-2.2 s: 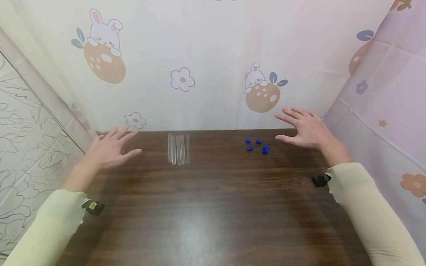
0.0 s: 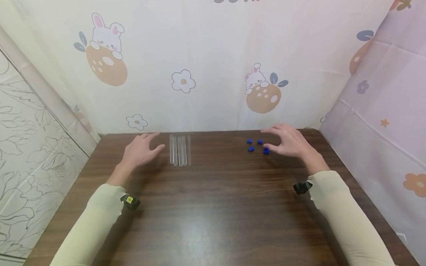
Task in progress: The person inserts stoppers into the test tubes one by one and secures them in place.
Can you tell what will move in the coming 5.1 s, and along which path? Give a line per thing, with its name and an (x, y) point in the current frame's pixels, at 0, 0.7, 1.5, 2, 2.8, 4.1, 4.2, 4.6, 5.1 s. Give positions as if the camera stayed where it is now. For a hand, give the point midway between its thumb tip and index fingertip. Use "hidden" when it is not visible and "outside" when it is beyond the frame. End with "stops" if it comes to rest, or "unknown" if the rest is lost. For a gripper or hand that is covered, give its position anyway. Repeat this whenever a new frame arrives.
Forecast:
left hand: (166, 138) (171, 139) (175, 143) (176, 142) (177, 142) (174, 147) stops
right hand: (271, 140) (272, 145) (273, 150) stops

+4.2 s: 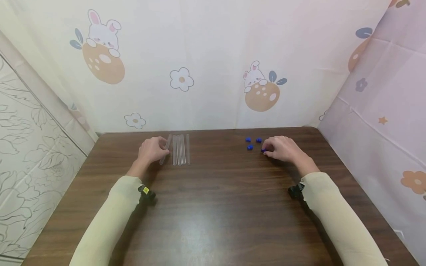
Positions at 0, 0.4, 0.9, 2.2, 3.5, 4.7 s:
clear test tube: (166, 149) (166, 149) (165, 146) (158, 131) stops
blue stopper: (266, 149) (265, 149) (265, 148) (265, 137) (265, 135) (266, 132)
left hand: (172, 146) (172, 147) (171, 145) (162, 132) (158, 135) (159, 135)
right hand: (271, 152) (271, 152) (271, 151) (274, 139) (273, 137) (274, 134)

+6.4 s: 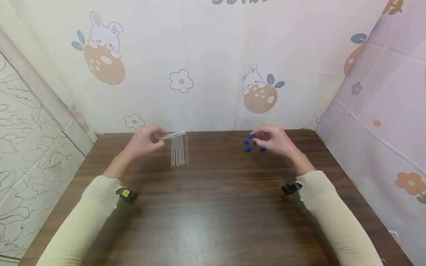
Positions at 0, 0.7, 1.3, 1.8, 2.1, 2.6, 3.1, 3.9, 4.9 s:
clear test tube: (170, 136) (177, 136) (184, 138) (188, 139) (191, 140) (194, 141) (198, 142) (205, 143) (206, 144)
blue stopper: (252, 137) (247, 137) (242, 138) (238, 138) (237, 139) (232, 140) (228, 141) (223, 142) (222, 143)
left hand: (169, 138) (176, 138) (184, 140) (188, 141) (190, 142) (194, 143) (197, 144) (203, 145) (206, 146)
right hand: (260, 138) (254, 139) (250, 139) (246, 141) (244, 141) (239, 142) (235, 143) (231, 144) (230, 144)

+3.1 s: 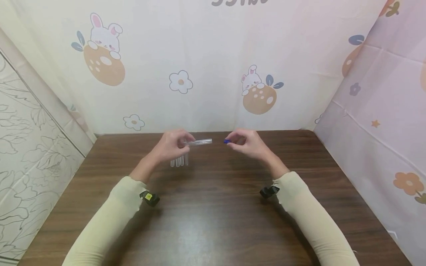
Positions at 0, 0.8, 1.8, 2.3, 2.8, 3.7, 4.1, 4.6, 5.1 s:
left hand: (196, 145) (203, 145) (205, 146) stops

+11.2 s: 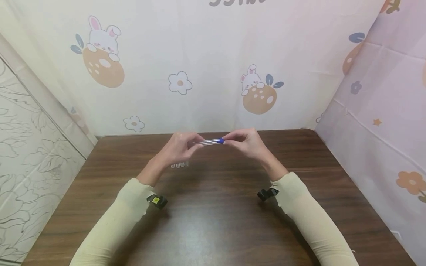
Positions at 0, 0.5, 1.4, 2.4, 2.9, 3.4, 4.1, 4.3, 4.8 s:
clear test tube: (206, 143) (205, 142) (205, 144) (204, 143) (204, 145) (205, 143) (197, 142) (193, 143) (184, 143)
blue stopper: (221, 141) (220, 140) (219, 142) (219, 141) (218, 143) (219, 141) (211, 140) (206, 140) (198, 140)
left hand: (209, 145) (207, 145) (207, 147) (207, 146) (206, 147) (207, 147) (199, 146) (194, 146) (185, 146)
right hand: (230, 142) (229, 140) (228, 143) (227, 144) (227, 146) (229, 144) (236, 140) (241, 140) (247, 140)

